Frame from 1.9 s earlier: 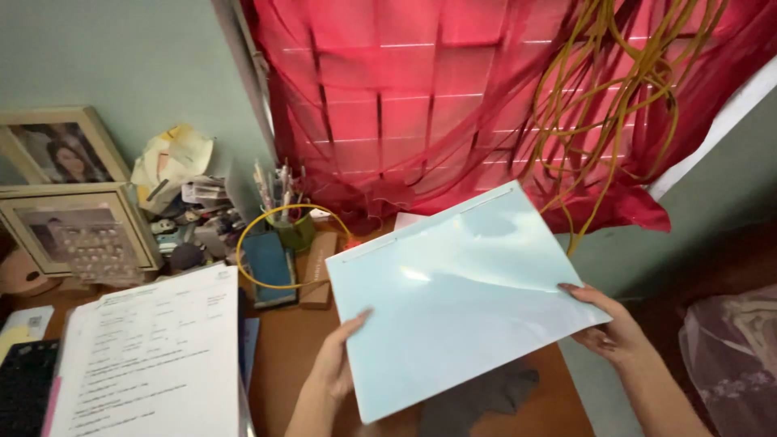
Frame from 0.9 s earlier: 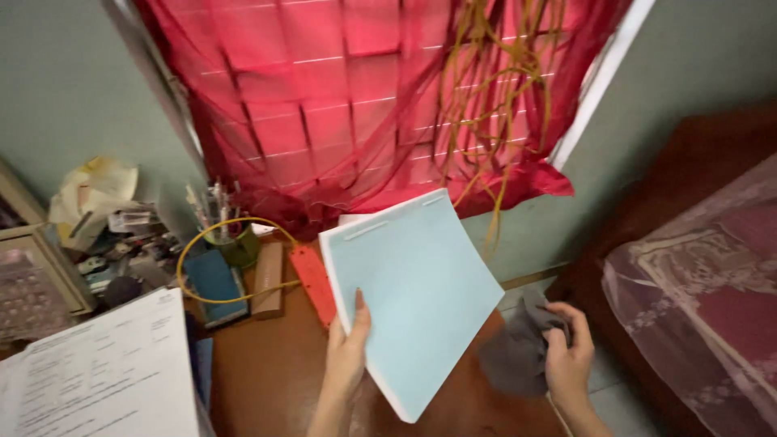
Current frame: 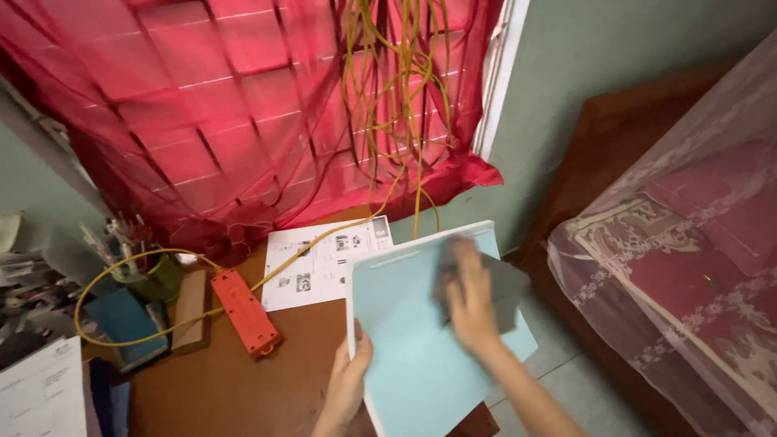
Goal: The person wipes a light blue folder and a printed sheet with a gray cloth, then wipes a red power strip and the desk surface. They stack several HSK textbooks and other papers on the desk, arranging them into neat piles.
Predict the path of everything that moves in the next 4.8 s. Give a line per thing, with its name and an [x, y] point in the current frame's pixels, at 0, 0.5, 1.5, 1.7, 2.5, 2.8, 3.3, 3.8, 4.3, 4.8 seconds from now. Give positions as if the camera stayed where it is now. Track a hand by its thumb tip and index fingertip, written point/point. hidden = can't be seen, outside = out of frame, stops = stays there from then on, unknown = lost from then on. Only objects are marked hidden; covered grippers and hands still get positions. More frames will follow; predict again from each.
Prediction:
light blue folder: [431, 334] [446, 310] [497, 344] [533, 318] [509, 310] [499, 312] [534, 331] [503, 323] [483, 344] [455, 353]
gray cloth: [486, 291] [469, 333] [510, 344] [599, 286] hidden hidden hidden [607, 314] [496, 294] [445, 279]
left hand: [366, 338]/[371, 329] [375, 318]/[385, 314] [475, 365]/[493, 322] [479, 369]/[545, 356] [428, 290]/[464, 303] [438, 301]/[458, 293] [467, 303]/[488, 304] [458, 296]/[458, 283] [449, 331]/[458, 316] [416, 353]/[420, 336]
right hand: [453, 279]/[457, 247] [438, 379]/[425, 337] [561, 274]/[529, 274] [636, 268]/[541, 254] [582, 289]/[559, 281] [553, 309]/[539, 301] [534, 327]/[525, 316] [637, 296]/[614, 317] [455, 326]/[458, 267] [413, 317]/[400, 275]

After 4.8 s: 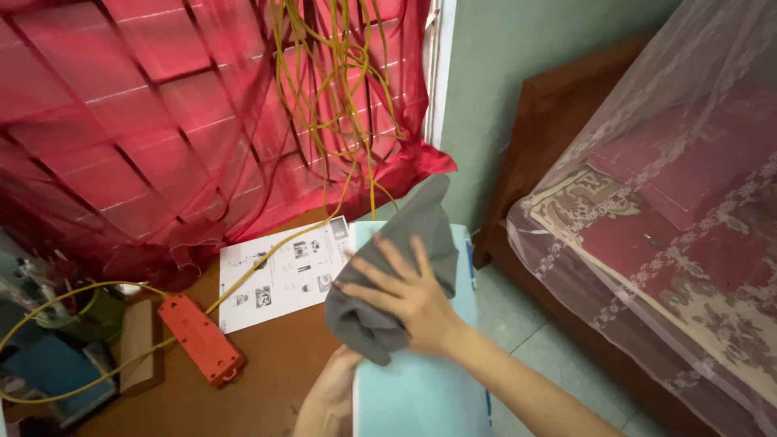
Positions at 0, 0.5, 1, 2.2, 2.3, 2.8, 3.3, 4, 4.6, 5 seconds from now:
light blue folder: [419, 346] [404, 335] [396, 325] [380, 277] [377, 275] [375, 260] [377, 250] [372, 257] [386, 280] [414, 304]
gray cloth: [395, 277] [352, 302] [368, 286] [432, 296] [427, 294] [427, 319] [412, 356] [424, 335] [427, 297] [414, 284]
left hand: [380, 353]/[384, 335] [351, 297]/[361, 286] [358, 336]/[361, 315] [345, 280]/[357, 260] [341, 277]/[355, 259] [328, 270]/[350, 251] [327, 272]/[334, 251] [322, 272]/[344, 250] [337, 281]/[364, 259] [328, 304]/[348, 282]
right hand: [366, 320]/[348, 280] [370, 329]/[347, 299] [373, 330]/[366, 290] [439, 312]/[439, 270] [420, 334]/[420, 279] [422, 366]/[427, 315] [396, 387]/[421, 330] [453, 367]/[432, 307] [445, 304]/[438, 261] [411, 311]/[378, 252]

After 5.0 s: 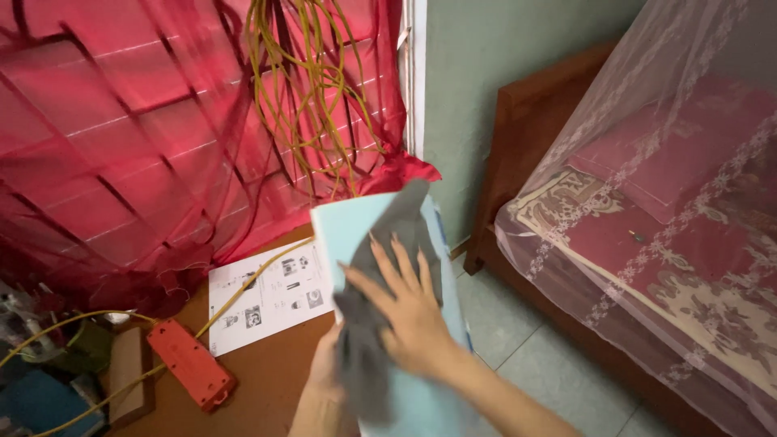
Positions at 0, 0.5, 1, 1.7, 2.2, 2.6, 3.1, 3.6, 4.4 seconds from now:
light blue folder: [395, 316] [365, 306] [377, 311] [348, 294] [367, 320] [347, 297] [360, 322] [377, 340] [272, 318]
gray cloth: [382, 297] [367, 356] [363, 292] [396, 356] [386, 339] [394, 365] [361, 348] [360, 287] [381, 374]
left hand: [309, 322]/[328, 298] [318, 303]/[338, 292] [323, 311]/[343, 293] [294, 304]/[316, 281] [319, 318]/[334, 291] [302, 296]/[320, 274] [319, 306]/[323, 285] [343, 329]/[351, 312] [268, 324]/[272, 296]
right hand: [382, 324]/[344, 269] [384, 402]/[351, 355] [391, 301]/[371, 238] [427, 381]/[385, 329] [413, 342]/[396, 288] [411, 371]/[383, 317] [390, 372]/[349, 320] [375, 292]/[355, 241] [406, 384]/[384, 344]

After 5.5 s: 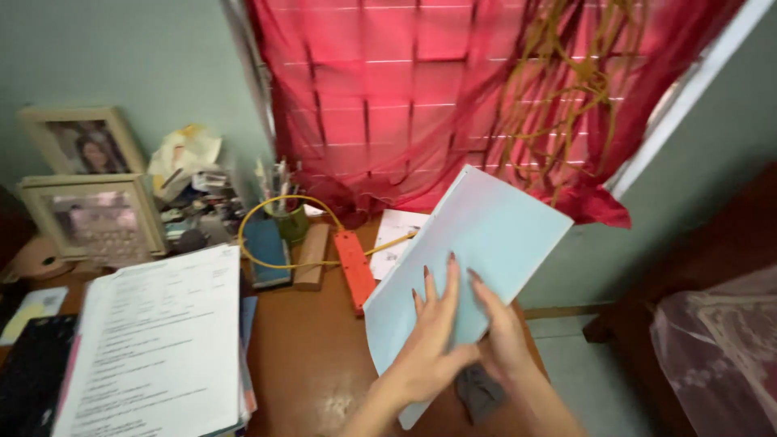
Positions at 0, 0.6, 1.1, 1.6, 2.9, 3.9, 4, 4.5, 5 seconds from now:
light blue folder: [459, 282] [223, 305] [162, 351] [177, 291] stops
gray cloth: [480, 391] [480, 391] [480, 391] [480, 391] [480, 391] [480, 391] [480, 391] [466, 380] [611, 359]
printed sheets with black-and-white pictures: [397, 240] [397, 240] [397, 240] [397, 240] [439, 238] [477, 292] [463, 294] [412, 281] [470, 280]
left hand: [471, 351]/[449, 261] [109, 354]/[142, 340] [75, 404]/[79, 409] [191, 313]/[192, 299] [418, 291]/[420, 275] [409, 298]/[414, 297] [396, 297]/[398, 292] [352, 299]/[355, 289] [411, 294]/[411, 284]
right hand: [475, 284]/[462, 264] [285, 227]/[272, 224] [225, 328]/[224, 325] [390, 286]/[382, 289] [485, 265]/[481, 269] [578, 297]/[561, 287] [576, 286]/[557, 287] [466, 397]/[474, 360] [631, 364]/[616, 348]

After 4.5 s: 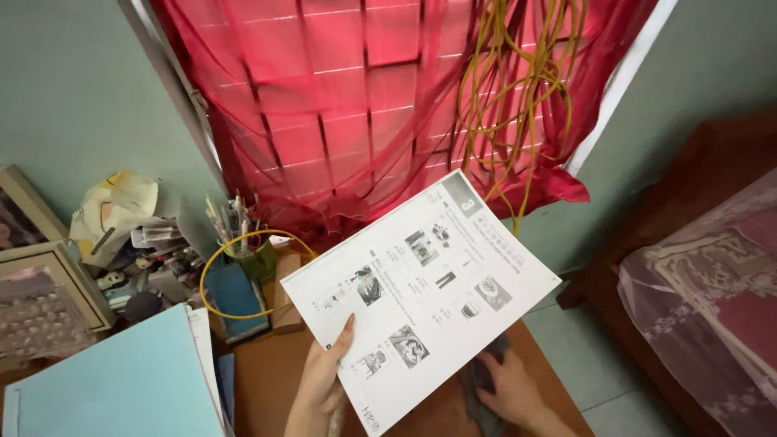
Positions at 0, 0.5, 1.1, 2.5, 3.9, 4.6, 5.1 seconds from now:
gray cloth: [486, 382] [604, 335] [681, 334] [643, 306] [639, 319] [645, 332] [748, 304]
printed sheets with black-and-white pictures: [415, 295] [464, 280] [666, 329] [609, 322] [628, 290] [622, 291] [619, 321]
left hand: [353, 324]/[351, 311] [413, 306]/[408, 294] [587, 312]/[594, 300] [522, 299]/[503, 295] [537, 279]/[525, 274] [527, 285]/[524, 281] [534, 294]/[529, 294]
right hand: [477, 391]/[477, 353] [628, 329]/[612, 317] [624, 337]/[634, 296] [612, 306]/[608, 268] [612, 351]/[583, 316] [631, 374]/[600, 347] [692, 288]/[708, 251]

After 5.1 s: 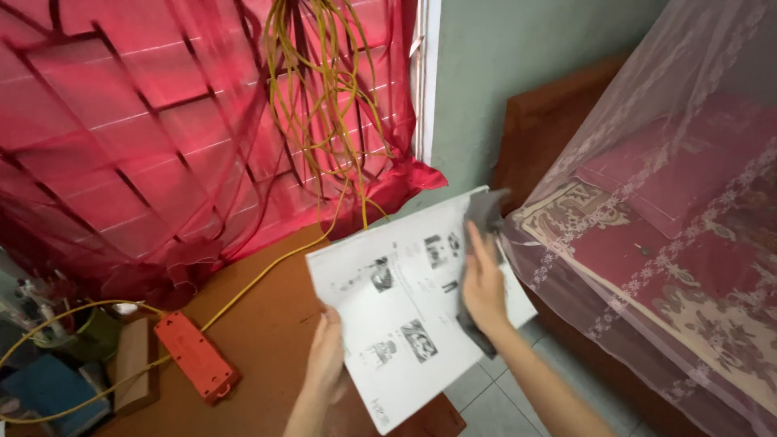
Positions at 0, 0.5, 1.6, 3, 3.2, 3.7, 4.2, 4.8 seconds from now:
gray cloth: [483, 267] [450, 277] [480, 354] [430, 294] [467, 288] [511, 245] [433, 300] [425, 307]
printed sheets with black-and-white pictures: [419, 306] [421, 305] [421, 277] [458, 319] [459, 320] [455, 321] [458, 299] [459, 276]
left hand: [329, 306]/[345, 303] [347, 301]/[370, 286] [374, 292]/[378, 271] [382, 299]/[390, 279] [375, 299]/[378, 286] [361, 302]/[361, 293] [369, 293]/[374, 281] [378, 293]/[380, 284]
right hand: [468, 260]/[472, 225] [445, 277]/[442, 245] [474, 293]/[468, 283] [407, 315]/[401, 273] [425, 286]/[428, 247] [480, 250]/[490, 214] [410, 321]/[397, 284] [408, 344]/[390, 308]

